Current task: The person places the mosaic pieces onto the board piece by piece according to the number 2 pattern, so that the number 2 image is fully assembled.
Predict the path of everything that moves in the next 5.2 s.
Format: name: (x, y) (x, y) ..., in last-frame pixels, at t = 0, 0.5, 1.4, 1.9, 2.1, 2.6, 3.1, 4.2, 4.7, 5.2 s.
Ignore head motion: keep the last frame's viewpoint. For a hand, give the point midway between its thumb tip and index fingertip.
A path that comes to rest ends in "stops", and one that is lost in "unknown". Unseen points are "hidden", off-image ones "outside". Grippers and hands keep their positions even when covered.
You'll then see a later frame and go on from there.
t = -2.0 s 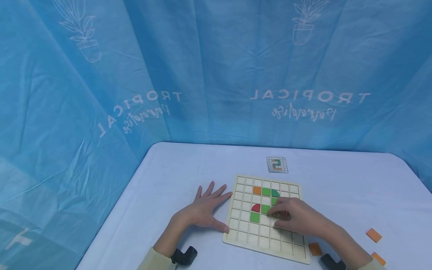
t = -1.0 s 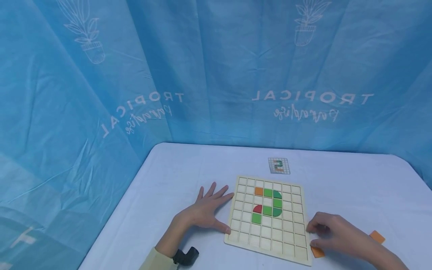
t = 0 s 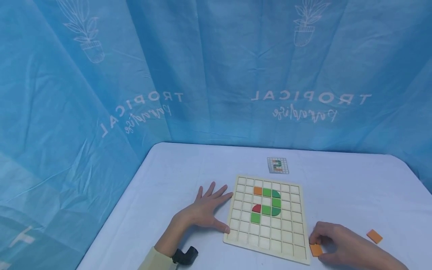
orange square tile: (316, 250) (315, 248) (302, 237) (289, 233) (282, 231) (265, 230) (257, 229) stops
right hand: (307, 250) (307, 250) (293, 236) (280, 232) (273, 231) (257, 230) (250, 231) (251, 228) (265, 227) (290, 226)

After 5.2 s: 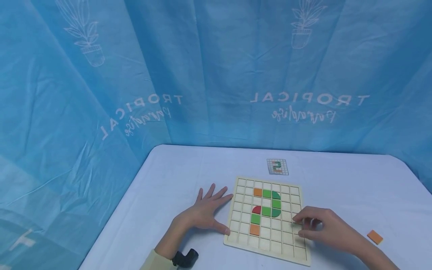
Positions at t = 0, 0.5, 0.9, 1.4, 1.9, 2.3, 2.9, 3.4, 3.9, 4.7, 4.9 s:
orange square tile: (375, 237) (375, 237) (375, 237) (375, 237) (375, 237) (375, 235) (376, 235) (375, 235) (358, 227) (329, 224) (324, 224)
right hand: (290, 227) (317, 228) (329, 223) (352, 220) (362, 230) (361, 233) (367, 238) (364, 238) (346, 226) (319, 223) (314, 223)

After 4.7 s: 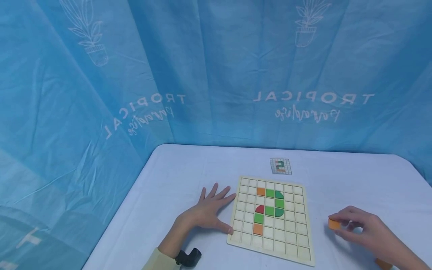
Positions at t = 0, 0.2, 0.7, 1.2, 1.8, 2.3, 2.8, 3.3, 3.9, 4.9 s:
orange square tile: (334, 224) (328, 224) (309, 222) (294, 223) (280, 225) (271, 226) (269, 230) stops
right hand: (323, 223) (318, 223) (300, 221) (285, 223) (270, 224) (262, 226) (259, 230) (259, 232) (267, 228) (311, 224)

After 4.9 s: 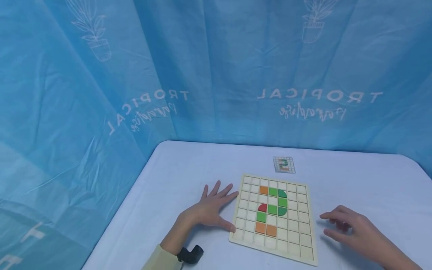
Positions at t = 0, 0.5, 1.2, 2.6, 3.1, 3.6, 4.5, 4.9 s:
orange square tile: (388, 264) (388, 264) hidden hidden hidden hidden (358, 245) (347, 239)
right hand: (314, 224) (338, 227) (357, 243) unknown

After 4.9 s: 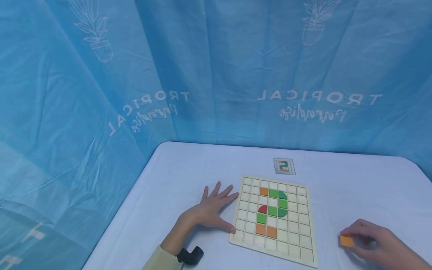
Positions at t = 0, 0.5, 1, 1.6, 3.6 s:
orange square tile: (347, 241) (334, 236) (325, 235) (316, 233) hidden
right hand: (336, 241) (324, 236) (316, 234) (306, 232) unknown

